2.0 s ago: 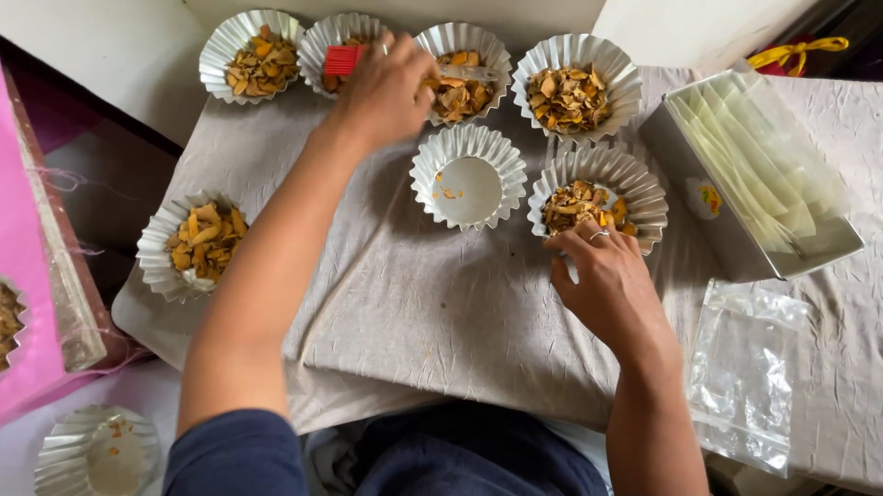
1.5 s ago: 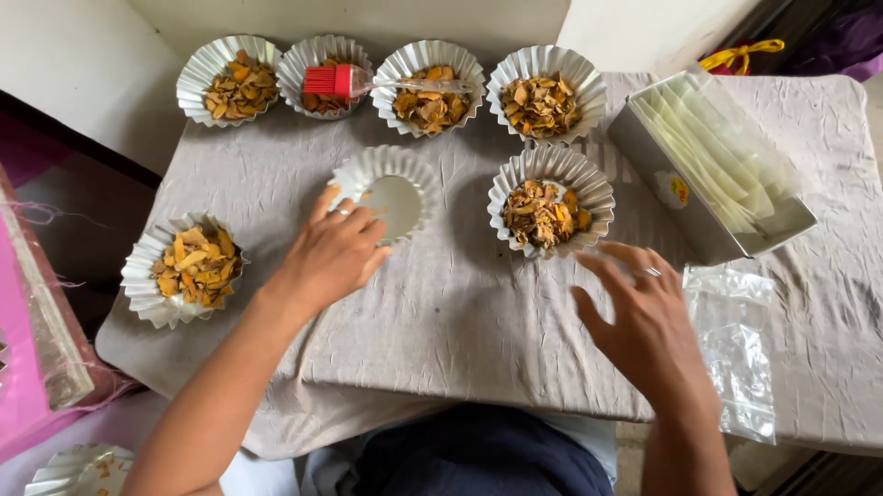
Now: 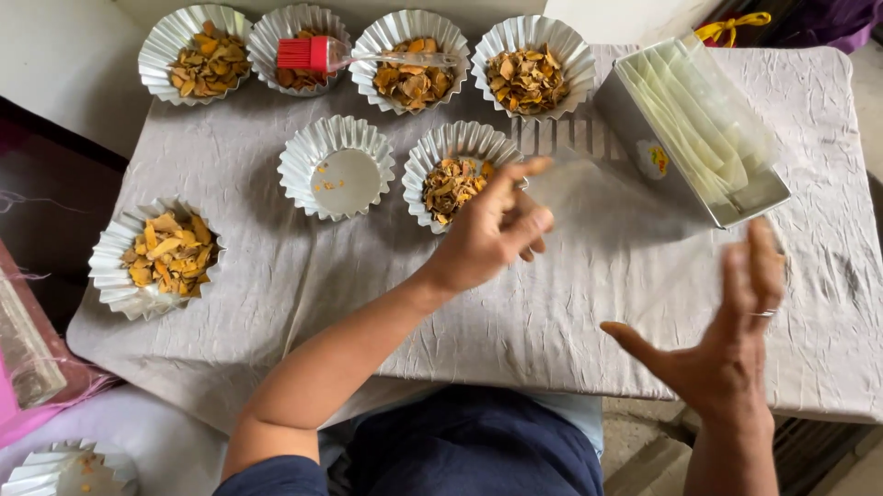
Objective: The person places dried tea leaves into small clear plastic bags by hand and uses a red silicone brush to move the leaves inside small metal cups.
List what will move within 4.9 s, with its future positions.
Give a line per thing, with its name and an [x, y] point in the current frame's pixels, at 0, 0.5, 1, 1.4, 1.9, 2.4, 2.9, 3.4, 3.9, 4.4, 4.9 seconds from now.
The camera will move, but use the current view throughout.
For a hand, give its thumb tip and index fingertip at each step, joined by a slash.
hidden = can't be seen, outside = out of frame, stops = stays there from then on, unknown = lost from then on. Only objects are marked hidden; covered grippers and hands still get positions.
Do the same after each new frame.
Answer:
small clear zip bag: [628, 207] [640, 262] [587, 237] [574, 222] [576, 170] [546, 167] [546, 169] [542, 168] [529, 166] [532, 159] [548, 158]
portion of dried tea leaves: [457, 189] [457, 189] [457, 189] [457, 189] [457, 189] [485, 189] [474, 185] [483, 169] [480, 178] [482, 188] [487, 196]
left hand: [548, 219]/[550, 168] [557, 232]/[563, 207] [542, 239]/[554, 232] [567, 293]/[584, 227] [502, 191]/[507, 163] [467, 218]/[476, 181] [456, 188]/[473, 158] [476, 168]/[503, 130] [486, 164]/[485, 133] [516, 110]/[509, 113] [520, 127]/[559, 90]
right hand: [609, 329]/[728, 252] [596, 324]/[724, 180] [567, 297]/[575, 181] [546, 275]/[566, 168] [545, 230]/[558, 143] [522, 229]/[544, 119] [520, 232]/[544, 125] [510, 227]/[534, 122] [502, 216]/[530, 117] [504, 207]/[542, 110] [513, 198]/[560, 100]

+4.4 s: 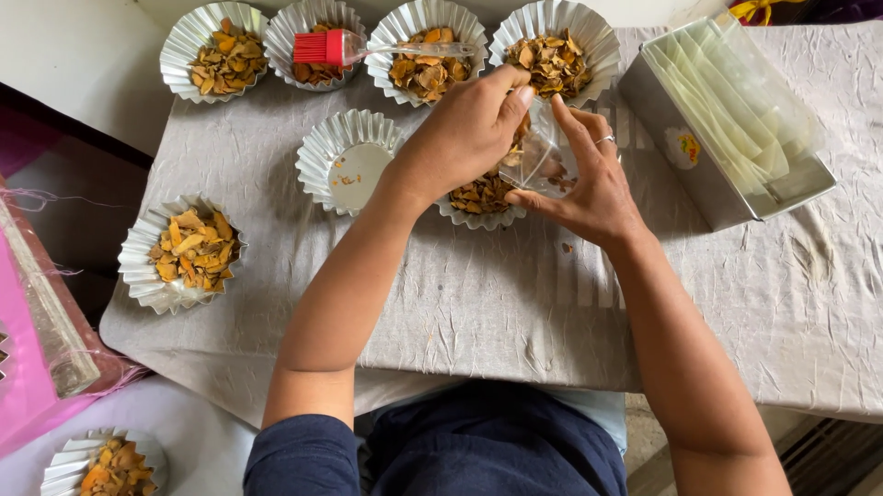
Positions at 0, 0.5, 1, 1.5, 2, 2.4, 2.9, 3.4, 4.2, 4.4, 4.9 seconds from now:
small clear zip bag: [546, 152] [563, 151] [592, 146] [598, 139] [625, 139] [602, 151] [565, 167] [563, 165] [559, 162] [559, 157] [576, 154]
portion of dried tea leaves: [491, 185] [496, 193] [498, 181] [498, 181] [498, 181] [505, 183] [509, 183] [506, 182] [521, 170] [524, 149] [552, 150]
left hand: [527, 102]/[521, 105] [532, 119]/[572, 80] [554, 108]/[563, 94] [556, 263]/[563, 271] [568, 229]/[575, 226] [550, 133]/[546, 140] [480, 197]/[504, 166] [480, 183]/[493, 181] [502, 155]/[517, 142] [520, 167]/[517, 148] [540, 142]/[591, 108]
right hand: [517, 203]/[555, 101] [525, 193]/[574, 90] [559, 191]/[618, 78] [564, 183]/[630, 75] [582, 182]/[646, 75] [566, 205]/[608, 90] [547, 212]/[572, 110] [544, 213]/[567, 113] [524, 212]/[567, 107] [523, 213]/[567, 106] [535, 194]/[600, 87]

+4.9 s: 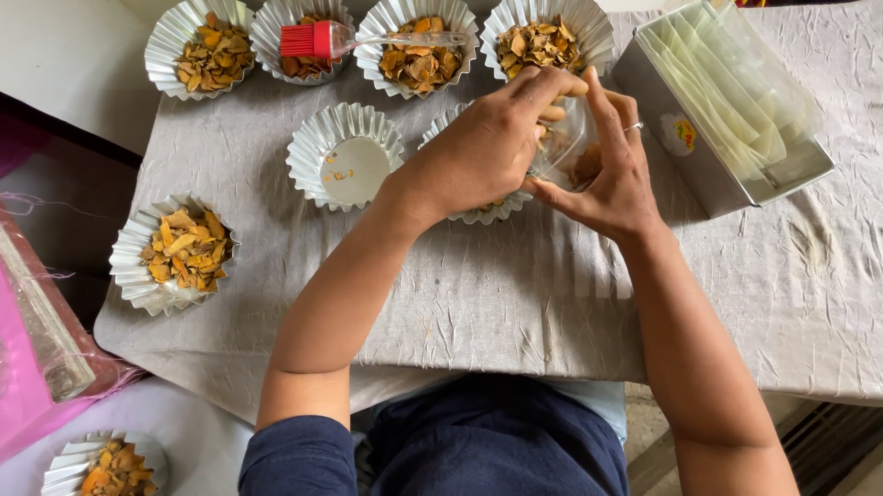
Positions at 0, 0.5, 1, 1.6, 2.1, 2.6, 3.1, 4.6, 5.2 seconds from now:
small clear zip bag: [570, 143] [599, 129] [587, 142] [563, 149] [561, 155] [556, 144] [582, 137] [550, 150] [559, 145]
portion of dried tea leaves: [545, 141] [580, 124] [503, 176] [501, 175] [489, 176] [524, 113] [580, 134] [504, 129] [571, 165]
left hand: [533, 132]/[584, 95] [541, 110]/[563, 107] [472, 169]/[499, 144] [467, 190]/[489, 157] [483, 149]/[492, 145] [549, 117]/[547, 87] [538, 91]/[563, 67] [509, 152]/[507, 142] [516, 141]/[564, 142]
right hand: [530, 185]/[593, 74] [563, 179]/[630, 58] [562, 183]/[604, 76] [543, 200]/[568, 101] [537, 210]/[561, 108] [526, 199]/[570, 87] [549, 186]/[609, 71] [533, 201]/[560, 98] [523, 191]/[584, 86]

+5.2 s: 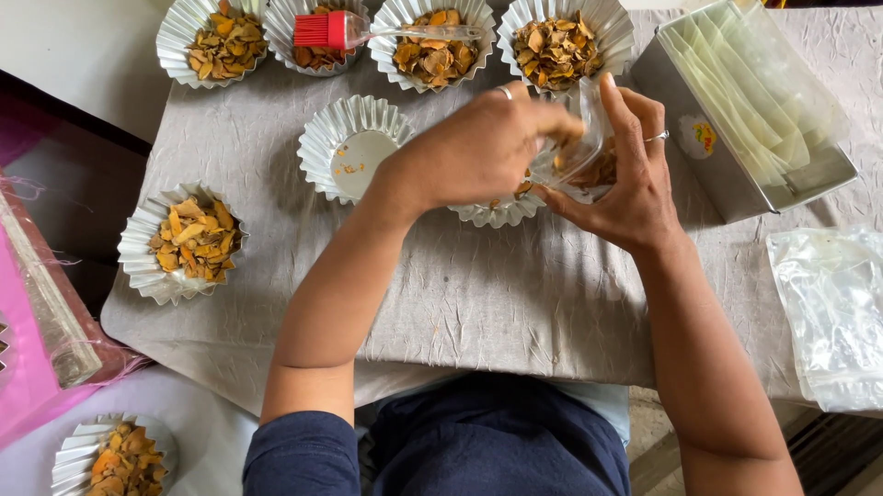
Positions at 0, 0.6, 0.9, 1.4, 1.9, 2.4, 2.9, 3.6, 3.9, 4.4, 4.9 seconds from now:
small clear zip bag: [578, 143] [611, 132] [620, 138] [590, 146] [579, 147] [587, 144] [601, 135] [590, 137] [587, 139] [583, 144] [582, 146]
portion of dried tea leaves: [589, 164] [612, 142] [627, 148] [601, 165] [587, 166] [596, 165] [608, 151] [597, 156] [593, 156] [589, 161] [592, 166]
left hand: [535, 139]/[584, 141] [482, 163]/[500, 177] [468, 180]/[482, 181] [481, 179]/[498, 180] [540, 105]/[545, 101] [555, 110]/[597, 95] [495, 187]/[501, 194] [476, 195]/[512, 141] [472, 164]/[504, 153] [478, 176]/[505, 177] [570, 127]/[561, 128]
right hand: [538, 190]/[607, 84] [568, 169]/[651, 61] [577, 170]/[663, 61] [570, 192]/[606, 86] [548, 197]/[594, 88] [551, 181]/[606, 79] [564, 176]/[631, 69] [560, 183]/[617, 76] [561, 186]/[611, 80] [561, 190]/[596, 89] [550, 195]/[597, 89]

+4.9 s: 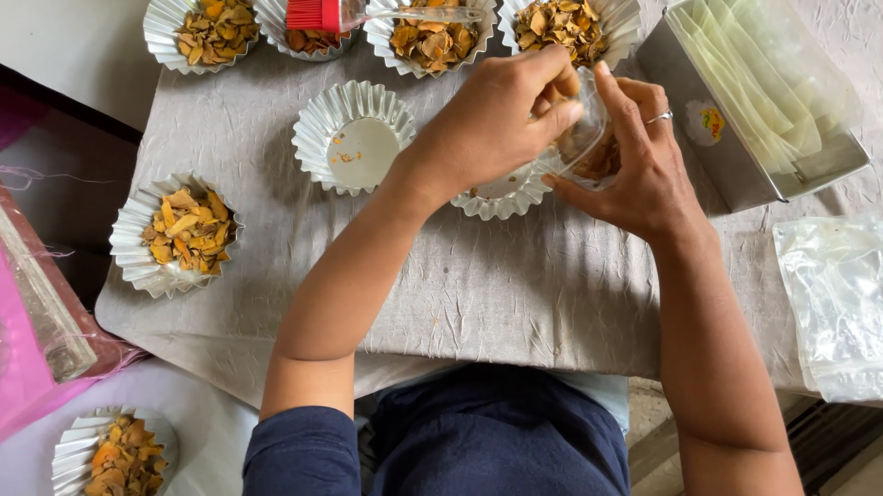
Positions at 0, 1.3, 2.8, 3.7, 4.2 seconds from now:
small clear zip bag: [585, 134] [586, 131] [589, 132] [597, 130] [605, 149]
portion of dried tea leaves: [595, 154] [592, 148] [592, 148] [604, 150] [604, 179]
left hand: [573, 114]/[564, 115] [479, 146]/[528, 132] [486, 149]/[525, 137] [583, 164]/[585, 151] [581, 193]/[595, 157]
right hand: [551, 184]/[601, 73] [555, 181]/[607, 70] [564, 177]/[602, 75] [557, 167]/[639, 61] [657, 120]/[652, 116]

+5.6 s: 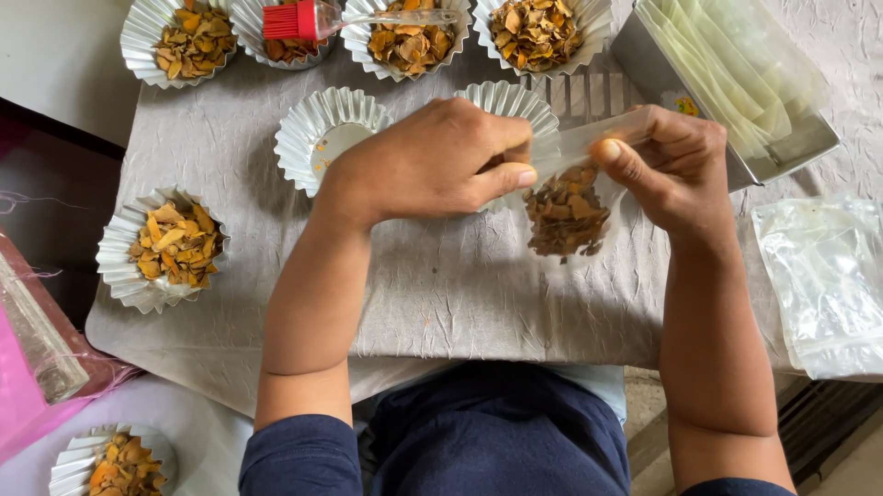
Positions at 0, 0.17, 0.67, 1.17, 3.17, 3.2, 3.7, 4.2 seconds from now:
fluted metal cup: [499, 138] [499, 138] [491, 136] [612, 243] [624, 270] stops
small clear zip bag: [574, 186] [623, 146] [714, 156] [662, 190] [599, 216] stops
portion of dried tea leaves: [567, 214] [619, 177] [706, 182] [660, 222] [608, 244] stops
stack of clear plastic bags: [825, 285] [825, 285] [825, 285] [825, 285] [827, 46] [812, 45] [818, 62] hidden
left hand: [525, 175]/[493, 178] [481, 141]/[457, 161] [489, 194]/[492, 217] [605, 333]/[587, 314] [569, 200]/[564, 221] [569, 200]/[563, 221] [565, 205]/[576, 192] [567, 205]/[579, 190]
right hand: [606, 147]/[601, 147] [687, 91]/[679, 109] [851, 94]/[853, 103] [711, 124]/[707, 146] outside/[794, 36] [786, 13]/[787, 35] [809, 63]/[792, 59] unknown

